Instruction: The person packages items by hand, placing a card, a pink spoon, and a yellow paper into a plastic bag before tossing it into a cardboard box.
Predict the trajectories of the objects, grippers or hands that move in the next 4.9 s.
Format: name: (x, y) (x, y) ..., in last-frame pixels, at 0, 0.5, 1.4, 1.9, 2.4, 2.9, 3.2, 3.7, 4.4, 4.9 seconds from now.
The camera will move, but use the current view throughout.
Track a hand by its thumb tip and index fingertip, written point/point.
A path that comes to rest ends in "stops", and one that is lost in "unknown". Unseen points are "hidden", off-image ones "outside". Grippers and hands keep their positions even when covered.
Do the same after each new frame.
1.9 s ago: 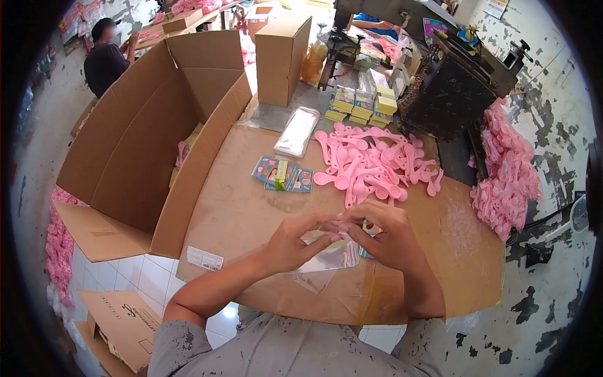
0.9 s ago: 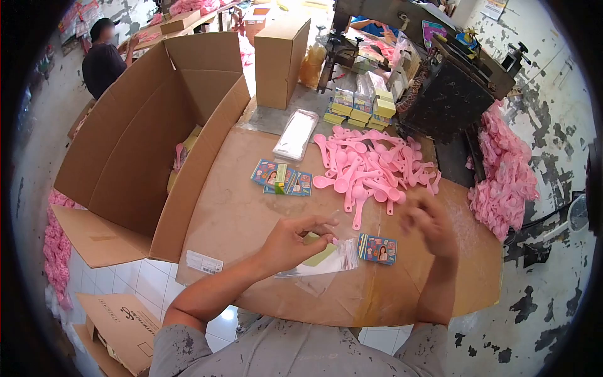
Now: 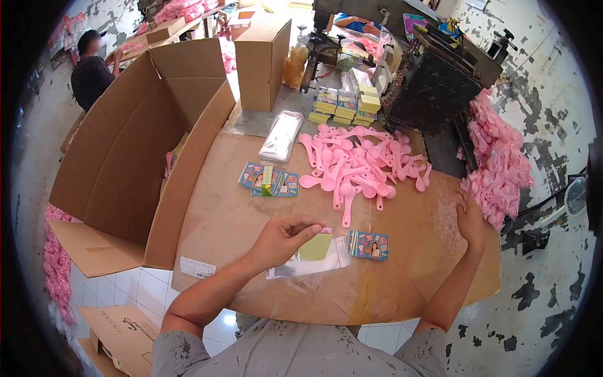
clear bag packed with yellow-backed card and pink spoon: (316, 245) (317, 244) (324, 242) (322, 233) (179, 115) hidden hidden hidden hidden hidden
clear plastic bag: hidden hidden hidden hidden (305, 258) (315, 256) (313, 248) (309, 254) stops
blue printed card with yellow back: (372, 245) (372, 245) (372, 245) (372, 245) (372, 245) (373, 242) (358, 229) (337, 241) (313, 243) (314, 248)
left hand: (317, 231)/(323, 226) (317, 229)/(322, 223) (307, 232)/(314, 225) (310, 219)/(313, 204) (243, 169)/(246, 157) (321, 240)/(319, 233) (324, 238)/(321, 212) (325, 244)/(325, 215) (319, 231)/(322, 221) (321, 235)/(324, 228)
right hand: (459, 204)/(461, 192) (331, 235)/(329, 223) (343, 230)/(337, 226) (334, 237)/(329, 222) (379, 228)/(380, 213) (382, 238)/(384, 227) (364, 232)/(363, 215) (346, 238)/(338, 223) (376, 192)/(375, 181) (369, 201)/(372, 192)

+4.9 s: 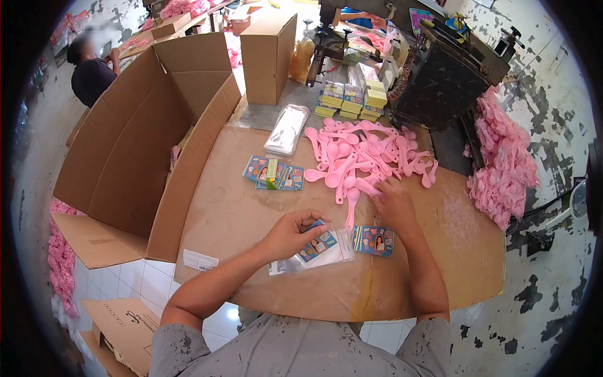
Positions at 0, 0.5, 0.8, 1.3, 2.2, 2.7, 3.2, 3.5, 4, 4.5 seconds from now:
clear plastic bag: (313, 247) (314, 246) (311, 245) (314, 245) (312, 252) (317, 235) (320, 235) (311, 242) (309, 251) (314, 241)
blue printed card with yellow back: (318, 242) (320, 240) (318, 239) (318, 244) (318, 248) (321, 246) (324, 244) (317, 247) (313, 255) (317, 244)
pink plastic spoon: (370, 188) (358, 206) (362, 195) (344, 210) (319, 253) (323, 227) hidden hidden hidden hidden
left hand: (325, 229)/(328, 223) (325, 228)/(328, 215) (322, 228)/(327, 214) (324, 228)/(331, 220) (321, 229)/(331, 217) (323, 235)/(330, 213) (317, 227)/(327, 216) (317, 226)/(322, 202) (320, 240)/(329, 208) (318, 225)/(323, 203)
right hand: (375, 196)/(377, 187) (357, 202)/(363, 169) (361, 190)/(366, 165) (349, 200)/(352, 174) (338, 244)/(330, 236) (345, 221)/(342, 212) (336, 217)/(335, 206) (338, 209)/(337, 197) (339, 202)/(342, 193) (467, 215)/(468, 197)

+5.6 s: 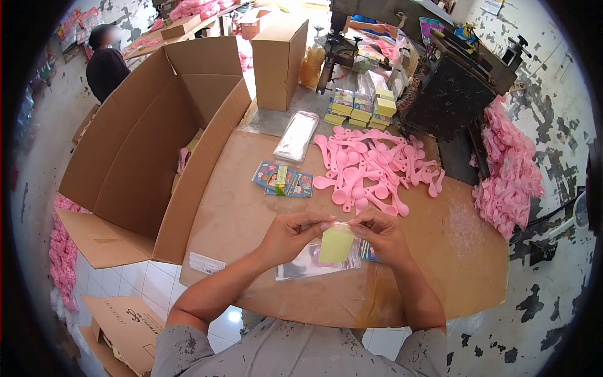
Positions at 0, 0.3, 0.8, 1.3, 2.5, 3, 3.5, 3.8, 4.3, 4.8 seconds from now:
clear plastic bag: (335, 244) (337, 244) (337, 239) (280, 183) hidden hidden hidden hidden hidden hidden
blue printed card with yellow back: (335, 246) (337, 245) (337, 238) (277, 180) hidden hidden hidden hidden hidden hidden
left hand: (326, 227)/(332, 220) (322, 225)/(332, 219) (322, 224)/(330, 217) (260, 192)/(269, 182) outside/(266, 329) (323, 280)/(338, 230) (319, 272)/(336, 234) (319, 266)/(335, 231) stops
right hand: (354, 230)/(350, 224) (358, 231)/(352, 225) (347, 242)/(344, 216) (373, 248)/(370, 226) (395, 243)/(400, 226) (373, 269)/(381, 232) (374, 266)/(379, 234) (373, 262)/(379, 231) (367, 255)/(377, 227) (358, 255)/(371, 228)

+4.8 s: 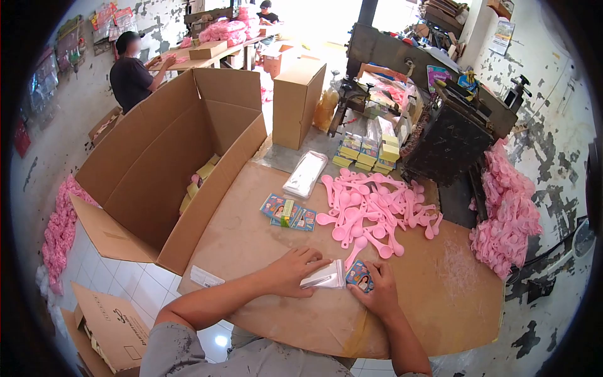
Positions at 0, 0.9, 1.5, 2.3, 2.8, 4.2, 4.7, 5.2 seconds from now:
clear plastic bag: (322, 275) (322, 275) (322, 275) (322, 275) (322, 275) (312, 283) (311, 283) (316, 290)
blue printed card with yellow back: (361, 276) (361, 274) (363, 274) (364, 275) (365, 276) (368, 263) (355, 274) (341, 283)
small stack of blue printed cards: (360, 277) (360, 284) (358, 288) (359, 290) (360, 291) (358, 298) stops
left hand: (313, 289)/(330, 261) (314, 296)/(329, 273) (315, 297)/(325, 272) (314, 291)/(324, 270) (316, 288)/(321, 274) (320, 267)/(321, 263) (327, 271)/(333, 253) (333, 285)/(340, 266)
right hand: (351, 288)/(366, 263) (352, 292)/(367, 270) (350, 293)/(367, 271) (354, 290)/(366, 271) (355, 289)/(365, 270) (374, 267)/(374, 256) (363, 275)/(362, 266) (349, 284)/(352, 267)

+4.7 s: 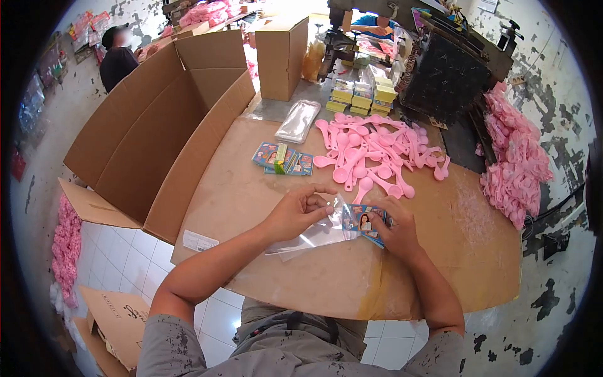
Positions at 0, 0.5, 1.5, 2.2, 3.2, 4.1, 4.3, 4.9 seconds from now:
clear plastic bag: (313, 229) (320, 237) (322, 241) (322, 243) (327, 232) (328, 227) (330, 228) (324, 236)
blue printed card with yellow back: (364, 219) (349, 231) (329, 235) (332, 236) (335, 227) (333, 234) (330, 230) (321, 242)
pink plastic spoon: (386, 185) (386, 185) (386, 190) (376, 207) (323, 233) hidden hidden hidden
left hand: (331, 213)/(335, 193) (339, 229)/(344, 207) (338, 226)/(344, 211) (339, 230)/(347, 211) (334, 209)/(340, 194) (334, 228)/(346, 204) (334, 217)/(345, 197) (331, 216)/(340, 197)
right hand: (373, 215)/(370, 204) (358, 228)/(359, 207) (391, 200)/(393, 190) (375, 204)/(382, 171) (352, 204)/(351, 188) (346, 211)/(347, 202) (348, 208)/(348, 201) (346, 199)/(345, 186)

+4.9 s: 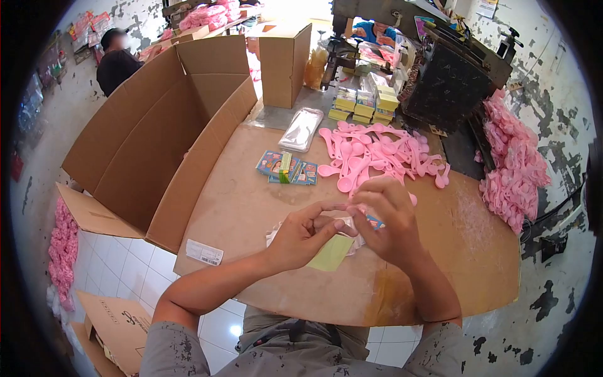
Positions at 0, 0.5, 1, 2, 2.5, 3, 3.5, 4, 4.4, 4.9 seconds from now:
clear plastic bag: (333, 247) (334, 252) (334, 244) (342, 238) (341, 236) (343, 238) (344, 238) (343, 239) (343, 232) (345, 223)
blue printed card with yellow back: (331, 253) (333, 259) (333, 248) (341, 242) (341, 239) (343, 240) (344, 239) (343, 240) (343, 233) (345, 223)
left hand: (340, 227)/(348, 208) (345, 240)/(351, 212) (341, 227)/(347, 213) (339, 219)/(345, 214) (339, 220)/(345, 213) (336, 221)/(344, 214) (334, 222)/(344, 214) (334, 220)/(342, 215) (333, 215)/(341, 208) (339, 224)/(345, 210)
right hand: (356, 210)/(356, 198) (359, 211)/(362, 199) (483, 222)/(484, 211) (440, 210)/(443, 192) (357, 223)/(354, 212) (360, 222)/(356, 215) (366, 225)/(358, 218) (361, 229)/(356, 222) (360, 229)/(357, 201) (361, 228)/(359, 207)

